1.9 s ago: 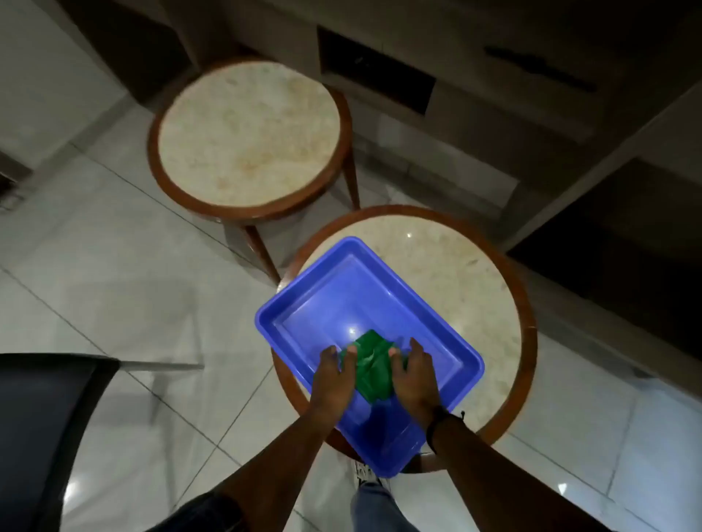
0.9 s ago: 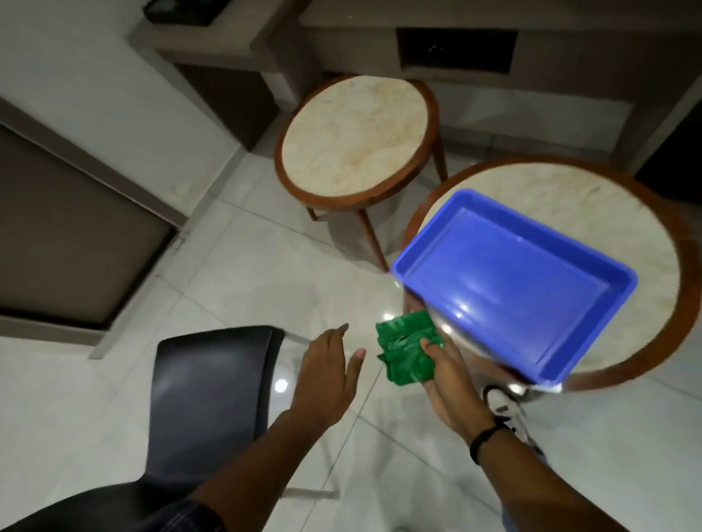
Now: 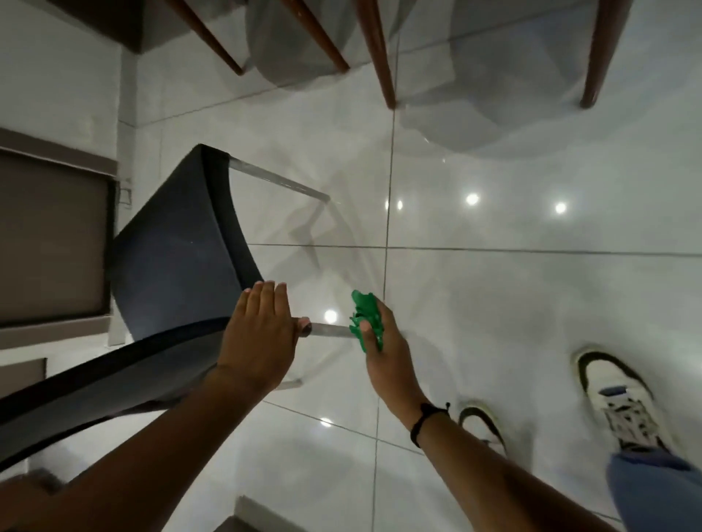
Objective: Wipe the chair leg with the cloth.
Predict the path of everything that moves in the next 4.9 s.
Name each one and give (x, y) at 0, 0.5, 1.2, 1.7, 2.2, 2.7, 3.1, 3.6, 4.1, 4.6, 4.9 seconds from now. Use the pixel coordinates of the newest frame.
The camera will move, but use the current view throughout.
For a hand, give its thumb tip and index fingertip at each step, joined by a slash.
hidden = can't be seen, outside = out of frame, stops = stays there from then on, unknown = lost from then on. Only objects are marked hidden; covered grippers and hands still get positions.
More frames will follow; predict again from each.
green cloth: (366, 318) (351, 323) (343, 327) (337, 324) (333, 331) (327, 327) (330, 320) (326, 335) (322, 338) (369, 337) (313, 337)
left hand: (303, 317)/(278, 290) (288, 334)/(262, 325) (302, 320)/(277, 288) (297, 325)/(272, 291) (293, 316)/(264, 303) (299, 312)/(272, 306) (282, 310)/(255, 287) (274, 324)/(249, 293) (282, 323)/(259, 295) (275, 327)/(251, 303) (274, 327)/(248, 307)
right hand: (361, 323)/(363, 295) (333, 337)/(345, 312) (323, 335)/(333, 310) (320, 334)/(333, 312) (309, 338)/(336, 324) (302, 331)/(330, 315) (317, 329)/(309, 314) (331, 332)/(322, 328) (303, 360)/(319, 332) (359, 343)/(365, 330) (294, 349)/(306, 327)

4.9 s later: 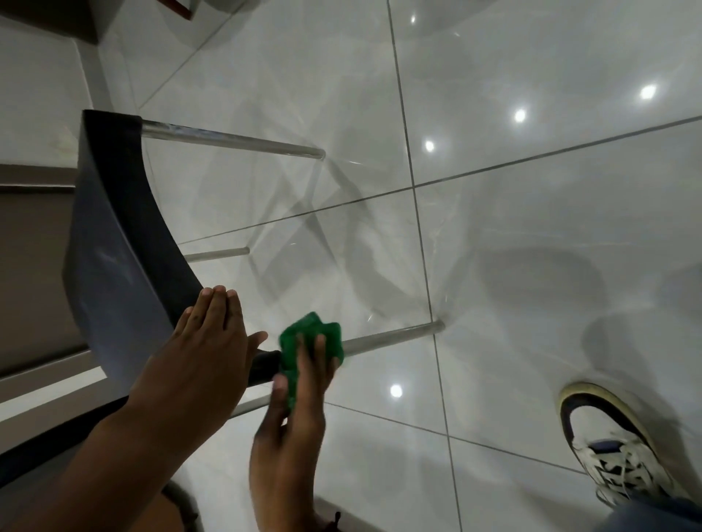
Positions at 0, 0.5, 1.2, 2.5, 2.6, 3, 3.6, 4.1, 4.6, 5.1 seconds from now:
green cloth: (310, 347) (344, 322) (162, 83) (217, 117) (208, 123) (250, 123) (256, 125) (201, 107) (201, 113) (237, 120)
left hand: (252, 341)/(216, 316) (239, 287)/(208, 241) (71, 85)/(66, 87) (108, 93)/(117, 93) (108, 94)/(117, 93) (106, 91)/(120, 94) (104, 89)/(120, 94) (107, 94)/(114, 97) stops
right hand: (282, 373)/(298, 333) (340, 328)/(328, 322) (155, 80)/(162, 65) (206, 120)/(220, 101) (198, 121)/(215, 105) (245, 120)/(251, 115) (250, 121)/(258, 129) (190, 110)/(190, 101) (190, 117)/(193, 99) (225, 121)/(234, 128)

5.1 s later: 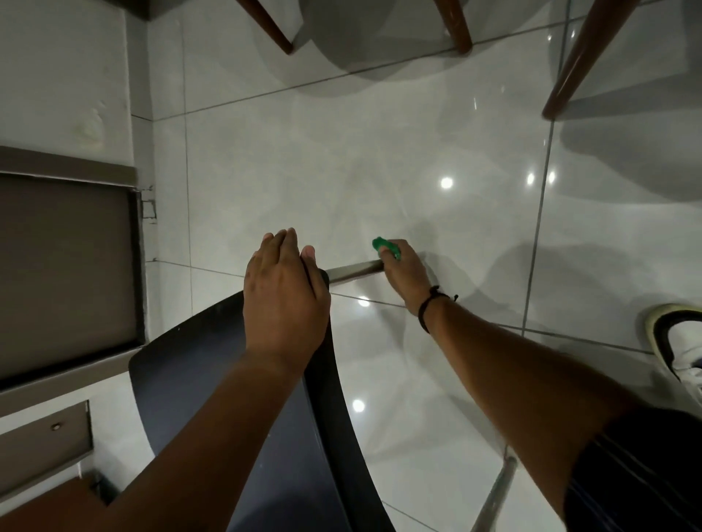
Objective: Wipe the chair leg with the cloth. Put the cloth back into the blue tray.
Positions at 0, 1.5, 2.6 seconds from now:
green cloth: (386, 248) (344, 262) hidden
right hand: (376, 250)/(376, 250) (337, 262)/(330, 254) unknown

